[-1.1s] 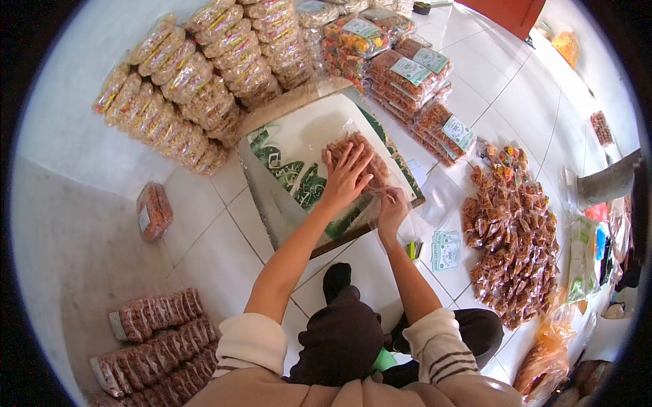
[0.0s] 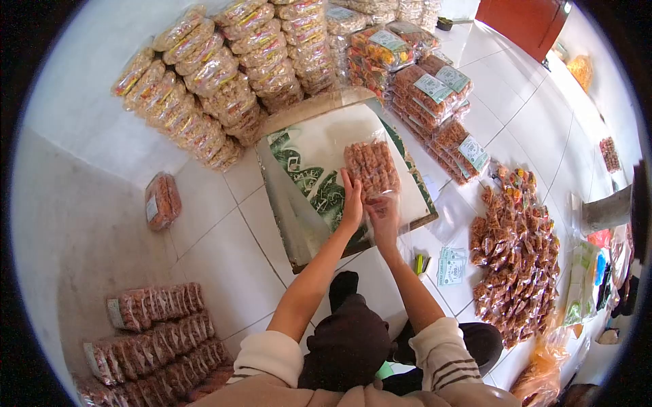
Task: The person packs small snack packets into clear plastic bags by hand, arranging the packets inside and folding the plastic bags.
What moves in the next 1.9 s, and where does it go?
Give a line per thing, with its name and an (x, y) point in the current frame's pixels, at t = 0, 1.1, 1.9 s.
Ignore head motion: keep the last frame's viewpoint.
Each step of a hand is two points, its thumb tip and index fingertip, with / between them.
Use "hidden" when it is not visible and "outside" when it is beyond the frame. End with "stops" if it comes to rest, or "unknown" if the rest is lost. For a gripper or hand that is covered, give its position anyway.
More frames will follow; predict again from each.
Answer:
clear plastic bag of brown snack packets: (372, 169) (379, 169) (395, 174)
left hand: (359, 179)/(345, 167) (429, 205)/(434, 178) (494, 281)/(494, 268)
right hand: (373, 204)/(375, 200) (451, 272)/(444, 265) (499, 285)/(506, 291)

